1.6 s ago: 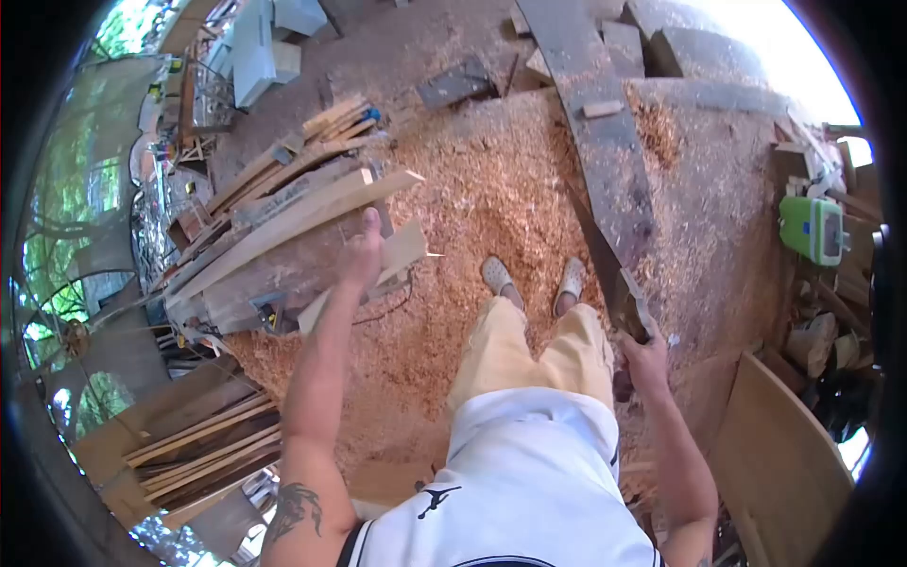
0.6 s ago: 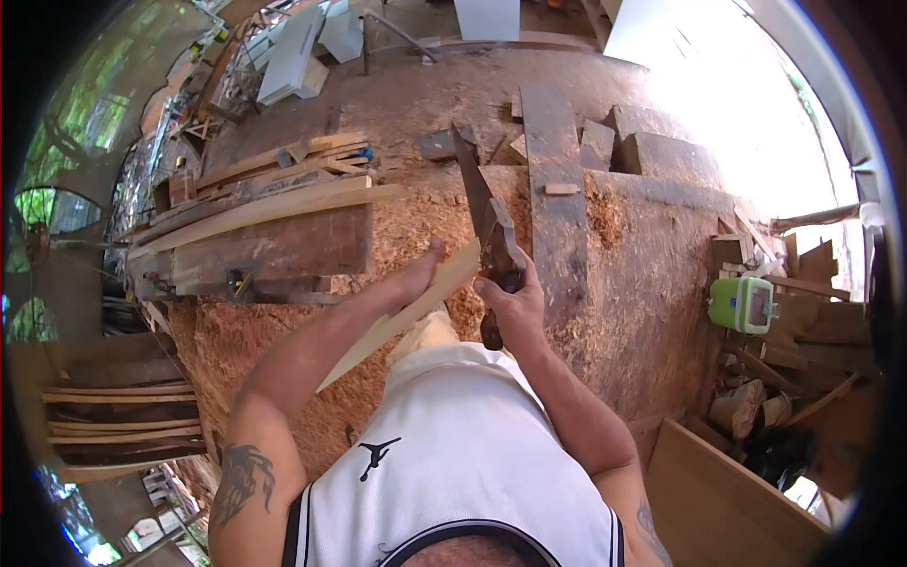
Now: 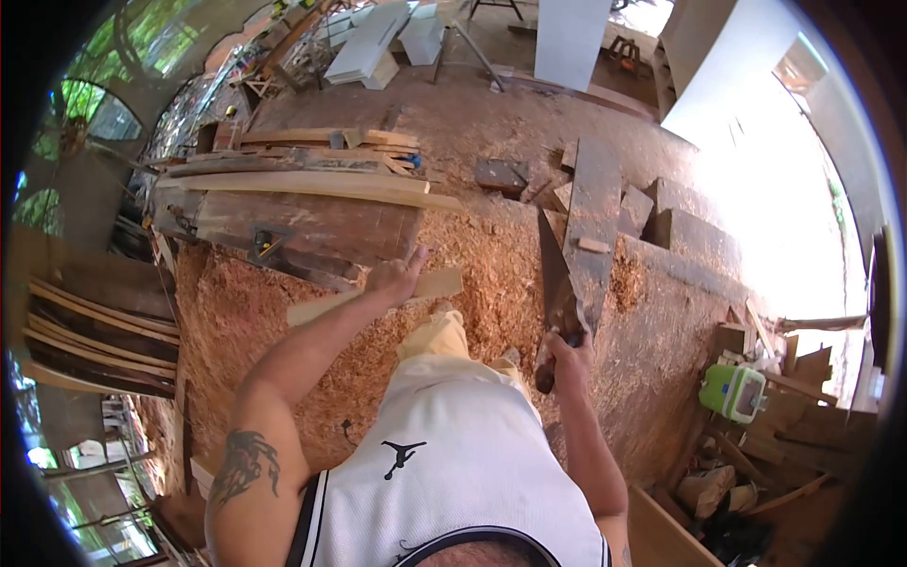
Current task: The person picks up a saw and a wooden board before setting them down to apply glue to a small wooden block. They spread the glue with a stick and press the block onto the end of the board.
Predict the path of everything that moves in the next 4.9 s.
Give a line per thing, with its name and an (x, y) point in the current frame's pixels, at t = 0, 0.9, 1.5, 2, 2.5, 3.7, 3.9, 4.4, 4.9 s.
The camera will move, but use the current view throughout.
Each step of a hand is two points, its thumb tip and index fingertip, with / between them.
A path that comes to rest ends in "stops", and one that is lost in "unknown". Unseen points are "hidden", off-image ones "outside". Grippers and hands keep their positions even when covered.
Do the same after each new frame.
hand saw: (560, 295) (529, 279) (525, 290) (526, 298) (528, 292) (526, 293) (524, 285) (508, 244) (495, 182)
short wooden board: (376, 296) (351, 234) (360, 234) stops
long wooden strip with a pointed end: (305, 187) (305, 187) (305, 187) (305, 187) (328, 199) (329, 196) (330, 194) (312, 185) (312, 185)
long wooden strip with a square end: (291, 179) (291, 179) (291, 179) (313, 184) stops
small wooden block: hidden hidden hidden hidden hidden (455, 222) (455, 222) (476, 247) (495, 201)
left hand: (426, 254)/(407, 282) (405, 224)/(396, 226) (434, 206)/(434, 189) (432, 220)/(435, 215) (429, 217)/(436, 210) (455, 218)/(452, 222) (455, 218)/(452, 221) (469, 237)/(473, 253) (490, 196)/(484, 209)
right hand: (551, 335)/(563, 326) (516, 309)/(529, 310) (508, 311)/(519, 320) (509, 316)/(518, 327) (511, 312)/(520, 321) (508, 312)/(518, 322) (506, 301)/(516, 310) (477, 263)/(507, 257) (476, 252)/(507, 214)

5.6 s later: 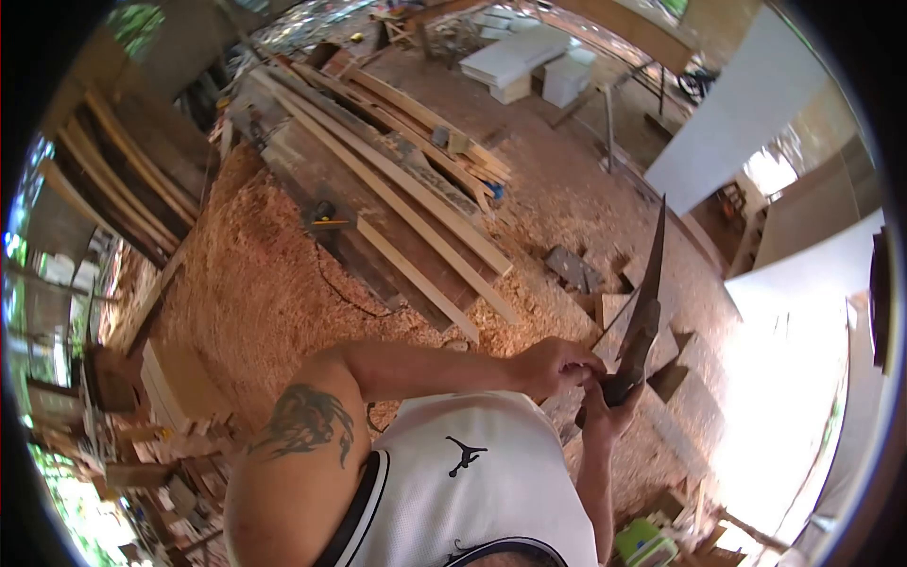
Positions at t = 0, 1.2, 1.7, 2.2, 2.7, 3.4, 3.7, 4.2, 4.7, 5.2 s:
hand saw: (641, 329) (376, 228) (394, 233) stops
long wooden strip with a pointed end: (390, 196) (390, 196) (390, 196) (390, 196) (390, 196) (442, 231) stops
small wooden block: hidden (307, 260) (380, 240) (490, 304) (514, 330) (528, 323) (522, 314) stops
left hand: (585, 377)/(599, 369) (305, 262)/(306, 257) (372, 241)/(379, 243) (485, 301)/(489, 305) (512, 326)/(512, 329) (518, 305)/(520, 302) (517, 308)/(520, 306) (518, 308)/(522, 307) (521, 311)/(523, 307) (517, 314)/(515, 313)
right hand: (590, 378)/(635, 362) (400, 281)/(383, 250) (410, 267)/(417, 251) (493, 308)/(490, 309) (516, 332)/(513, 332) (532, 329)/(531, 325) (529, 326)/(529, 322) stops

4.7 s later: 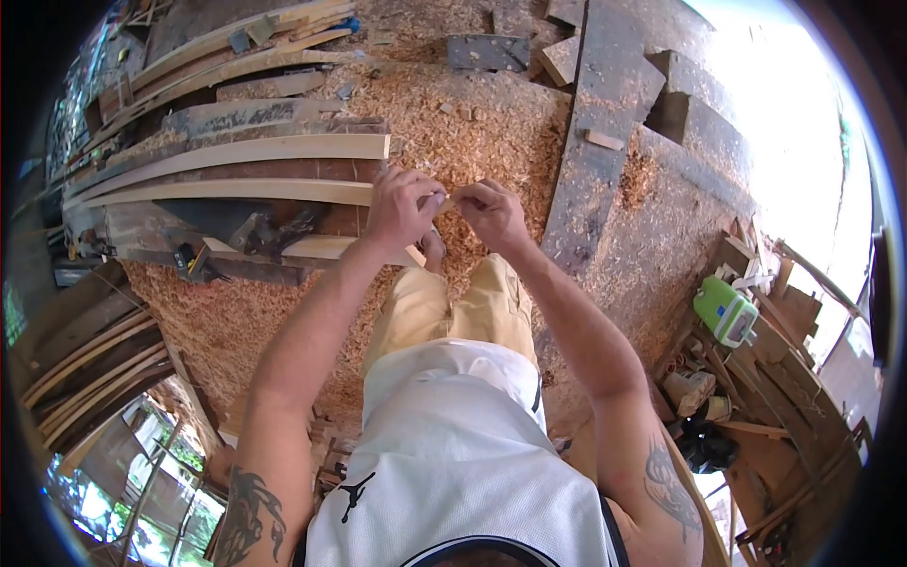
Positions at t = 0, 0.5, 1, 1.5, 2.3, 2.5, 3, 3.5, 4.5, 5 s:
small wooden block: (445, 197) (450, 197) (447, 196) (449, 197) (451, 197) (451, 196) (452, 197) (452, 199) (402, 246) (377, 270)
left hand: (439, 197)/(439, 190) (440, 197)/(437, 194) (434, 192)/(430, 189) (444, 193)/(433, 189) (447, 193)/(433, 191) (448, 195)/(435, 191) (443, 221)/(449, 196) (442, 220)/(445, 193) (407, 196)/(418, 183) (370, 269)/(376, 263)

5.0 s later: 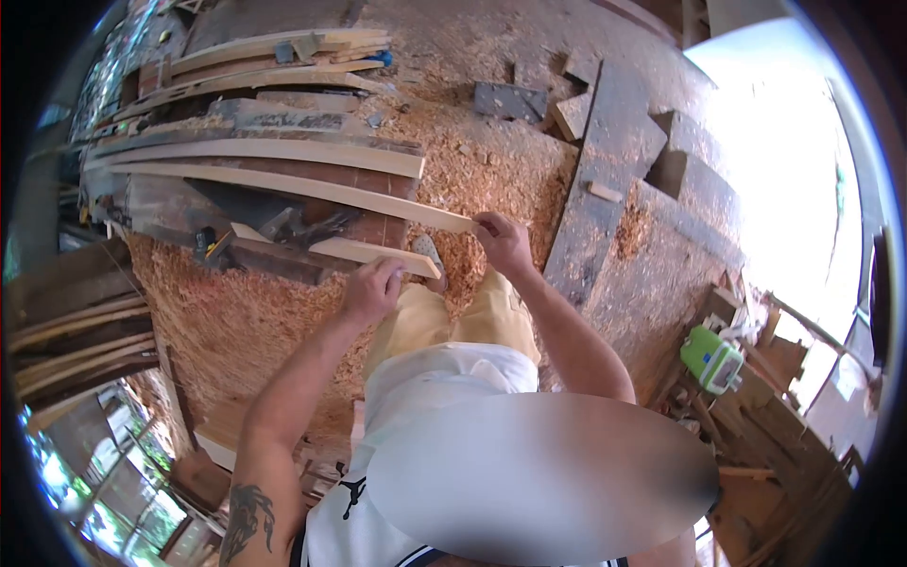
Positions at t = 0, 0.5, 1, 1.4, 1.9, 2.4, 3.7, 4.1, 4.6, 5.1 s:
small wooden block: (402, 271) hidden hidden hidden (279, 506) (212, 495) hidden (149, 483) (174, 501) (196, 517)
left hand: (397, 268)/(402, 264) (379, 371)/(380, 370) (387, 438)/(389, 435) (364, 491)/(365, 485) (277, 510)/(274, 504) (212, 497)/(212, 493) (155, 467)/(156, 465) (151, 485)/(151, 484) (175, 503)/(175, 501) (197, 518)/(198, 517)
right hand: (478, 228)/(478, 218) (534, 242)/(535, 245) (479, 291)/(485, 287) (340, 377)/(342, 371) (271, 502)/(275, 501) (203, 485)/(208, 485) (155, 384)/(155, 384) (131, 421)/(131, 420) (157, 445)/(158, 444) (175, 460)/(175, 459)

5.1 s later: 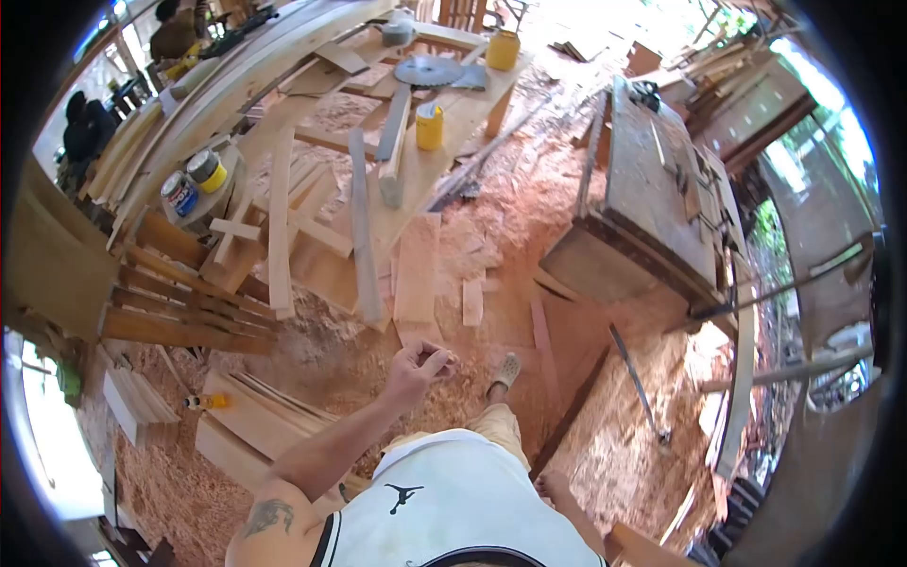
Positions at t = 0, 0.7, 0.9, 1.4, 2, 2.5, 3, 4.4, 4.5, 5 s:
small wooden block: (453, 357) (478, 200) (462, 166) (432, 130) (426, 119) (428, 110) (425, 115) (431, 67) stops
flat wooden glue stick: hidden (454, 102) (454, 102) (447, 96) (463, 82) (473, 77) (462, 82) (477, 61) stops
left hand: (445, 352)/(446, 355) (474, 197)/(474, 202) (457, 163)/(458, 169) (426, 126)/(427, 132) (421, 118)/(422, 122) (423, 109)/(424, 113) (421, 113)/(421, 117) (425, 66)/(429, 70) (423, 65)/(428, 70) (420, 65)/(422, 67)
right hand: (538, 476)/(534, 480) (536, 163)/(533, 166) (494, 119)/(496, 122) (448, 91)/(450, 93) (469, 78)/(468, 77) (481, 73)/(479, 72) (476, 84)/(465, 78) (508, 49)/(499, 49) stops

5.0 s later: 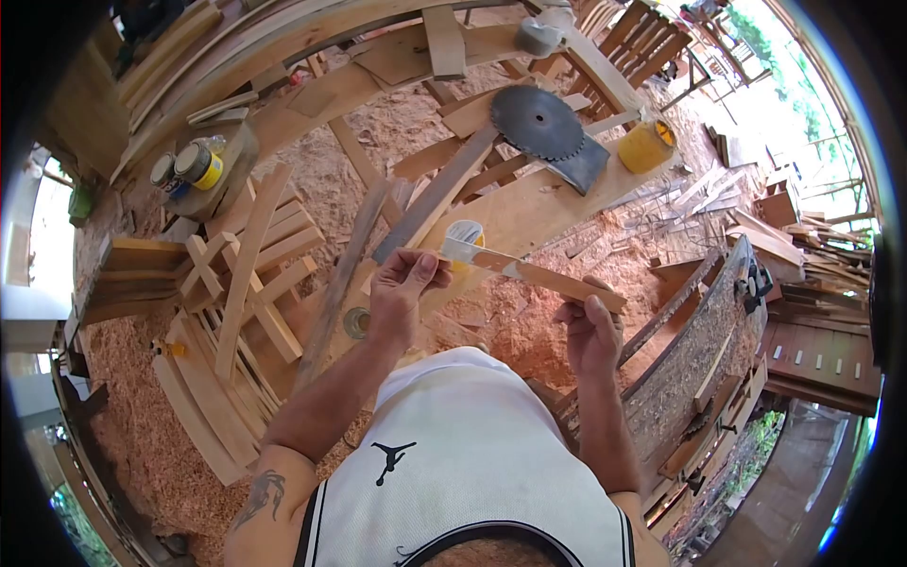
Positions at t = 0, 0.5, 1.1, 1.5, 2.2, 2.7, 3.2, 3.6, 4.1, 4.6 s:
right hand: (594, 297)/(586, 275) (594, 302)/(587, 279) (595, 306)/(588, 282) (594, 307)/(587, 282) (595, 310)/(590, 286) (598, 309)/(592, 286) (596, 312)/(590, 288) stops

